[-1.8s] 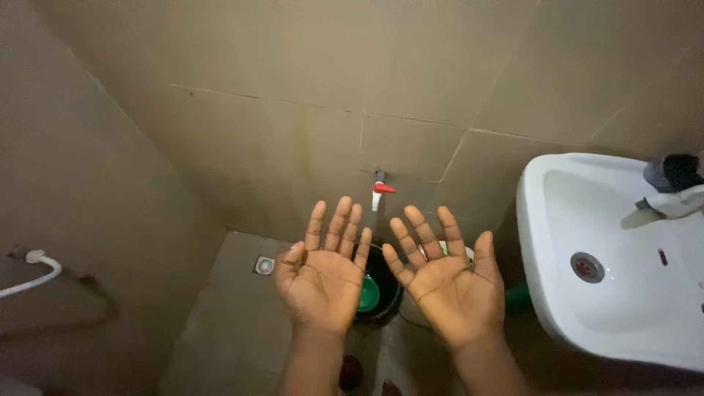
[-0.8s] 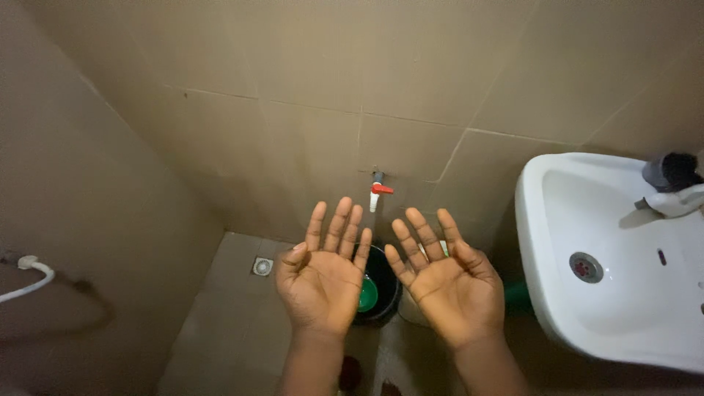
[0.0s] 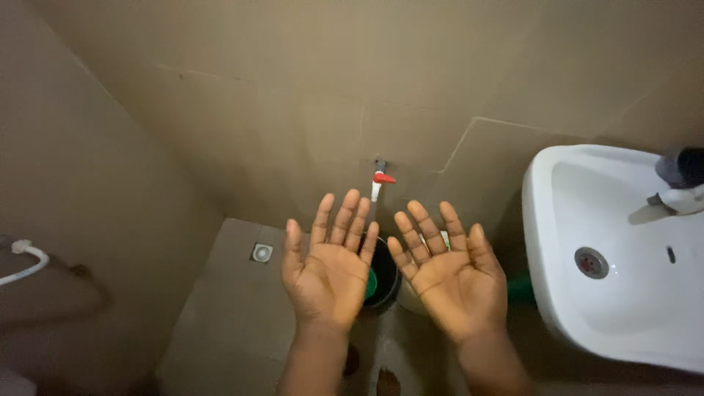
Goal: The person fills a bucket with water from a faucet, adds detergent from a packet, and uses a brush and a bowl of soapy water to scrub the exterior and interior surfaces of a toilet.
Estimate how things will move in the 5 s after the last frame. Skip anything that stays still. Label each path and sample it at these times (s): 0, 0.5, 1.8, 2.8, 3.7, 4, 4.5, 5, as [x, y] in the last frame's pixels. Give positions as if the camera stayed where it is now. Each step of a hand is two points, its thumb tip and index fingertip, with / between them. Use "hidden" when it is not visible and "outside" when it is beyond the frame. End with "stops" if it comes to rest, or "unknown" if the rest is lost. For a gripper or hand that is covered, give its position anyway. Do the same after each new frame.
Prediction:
red faucet handle: [384, 178] [384, 178] [398, 213] stops
black bucket: [377, 277] [377, 277] [377, 277] [379, 300] [380, 314] stops
left hand: [288, 224]/[331, 193] [315, 230]/[361, 215] [335, 263]/[356, 263] [364, 320]/[369, 325] [358, 338]/[358, 336] [414, 319]/[415, 318] [444, 257]/[456, 260] [439, 270]/[447, 277]
right hand: [478, 226]/[444, 206] [473, 244]/[446, 233] [402, 214]/[406, 209] [384, 333]/[385, 337] [394, 320]/[391, 323] [436, 288]/[431, 287] [470, 280]/[493, 269] [472, 285]/[483, 269]

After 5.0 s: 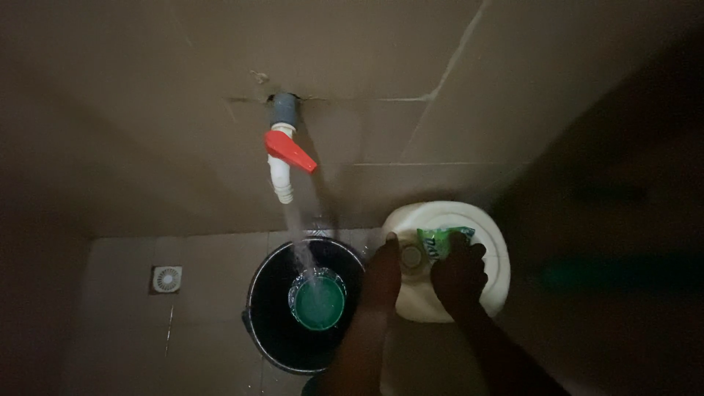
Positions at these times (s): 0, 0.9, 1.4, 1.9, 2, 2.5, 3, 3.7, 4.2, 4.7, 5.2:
green detergent packet: [445, 246] [318, 358] [315, 342] [332, 329] [340, 324] [329, 335] [330, 374] [325, 391] stops
left hand: [387, 242]/[400, 249] [286, 359]/[295, 354] [289, 361]/[308, 350] [319, 363]/[319, 344] [300, 353]/[297, 337] [310, 345]/[319, 350] [305, 355]/[315, 361] [290, 366]/[301, 385] [291, 362]/[306, 388] [286, 360]/[297, 394] [294, 364]/[302, 390]
right hand: [440, 258]/[455, 230] [339, 357]/[347, 337] [323, 361]/[339, 338] [329, 372]/[343, 355] [348, 352]/[358, 344] [346, 338]/[350, 341] [337, 343]/[342, 342] [345, 345]/[344, 350] [341, 343]/[340, 351] stops

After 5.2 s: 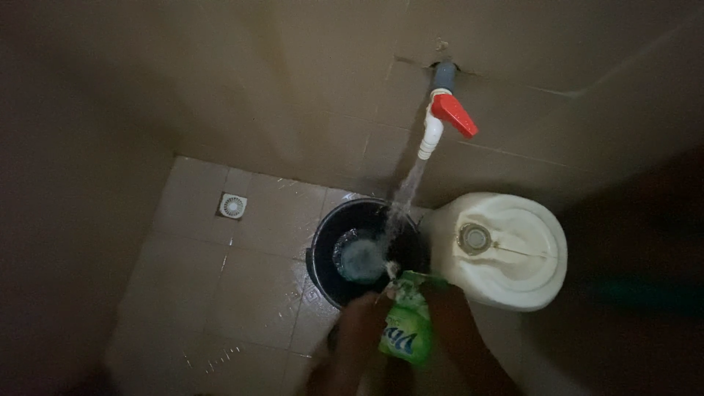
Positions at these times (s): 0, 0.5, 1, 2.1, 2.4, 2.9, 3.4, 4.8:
green detergent packet: [408, 319] [405, 315] [408, 320] [415, 319] [413, 299] [493, 290] outside hidden
left hand: [389, 293]/[392, 314] [380, 291]/[388, 313] [382, 299]/[391, 317] [385, 294]/[400, 316] [382, 309]/[384, 290] [442, 279]/[442, 261] unknown
right hand: [420, 289]/[414, 299] [419, 288]/[415, 301] [419, 288]/[415, 301] [426, 284]/[423, 297] [437, 299]/[427, 294] [517, 307]/[498, 300] outside unknown

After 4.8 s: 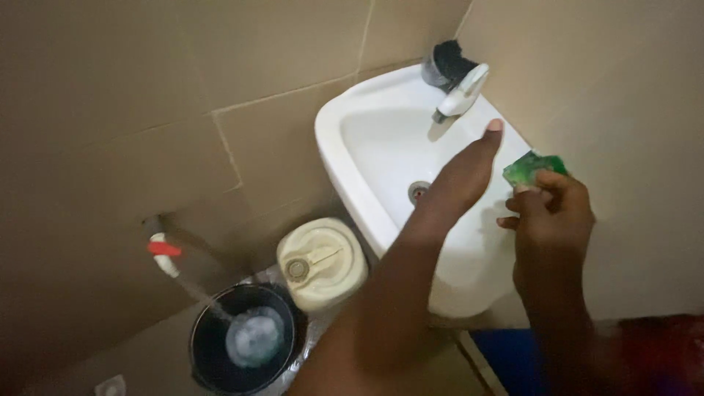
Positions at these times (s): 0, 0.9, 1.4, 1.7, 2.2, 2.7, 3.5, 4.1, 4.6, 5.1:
green plastic bowl: [256, 340] [256, 340] [256, 340] [256, 340] [256, 340] [256, 340] [256, 340] [256, 340] [256, 340] [278, 364]
green detergent packet: [535, 172] [551, 163] [555, 169] [552, 175] [538, 179] [545, 174] hidden hidden hidden hidden
left hand: [498, 123]/[495, 144] [517, 170]/[515, 152] [514, 164]/[499, 163] [512, 164]/[494, 163] [494, 174]/[493, 178] [510, 136]/[490, 145] [136, 338]/[175, 336] [214, 363]/[229, 361] [239, 364]/[248, 360] [249, 361]/[249, 354]
right hand: [524, 192]/[536, 176] [537, 184]/[537, 168] [526, 194]/[527, 180] [530, 193]/[531, 180] [516, 197]/[522, 181] [529, 186]/[524, 175] [239, 309]/[230, 319] [276, 340]/[272, 340] [280, 350]/[285, 342] [299, 352]/[302, 343]

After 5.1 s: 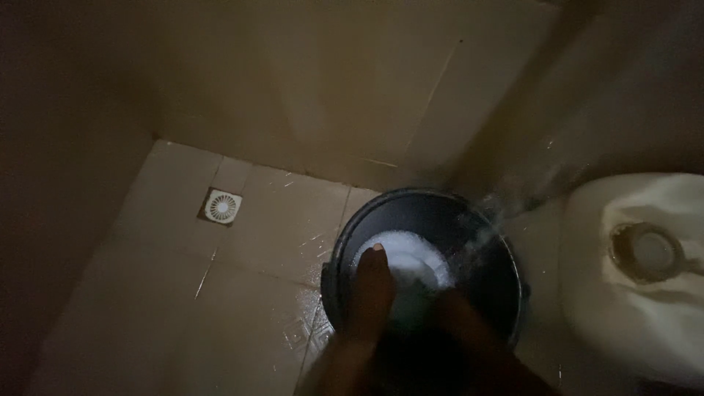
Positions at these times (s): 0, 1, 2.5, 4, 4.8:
green plastic bowl: [405, 297] [406, 287] [536, 303] outside outside
left hand: [381, 262]/[381, 251] [380, 251]/[388, 254] [396, 249]/[383, 237] unknown
right hand: [425, 301]/[430, 290] [429, 296]/[434, 287] [508, 344]/[513, 340] [620, 305]/[634, 317] outside

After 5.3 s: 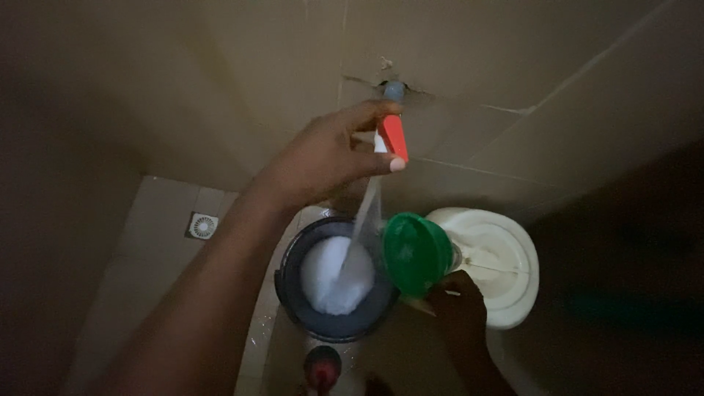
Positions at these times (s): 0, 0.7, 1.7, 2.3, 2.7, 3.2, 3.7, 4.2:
green plastic bowl: [418, 254] [373, 273] [330, 282] [319, 288] [273, 293] [234, 350] [256, 374] [220, 377]
left hand: [402, 164]/[396, 107] [376, 156]/[327, 128] [318, 286]/[308, 265] [296, 281]/[295, 260] [240, 299]/[242, 283] [206, 376]/[190, 366] outside outside
right hand: [433, 291]/[439, 291] [392, 300]/[403, 302] [352, 289]/[355, 288] [354, 287]/[353, 288] [310, 294]/[312, 296] [260, 371]/[267, 365] outside [264, 377]/[270, 365]

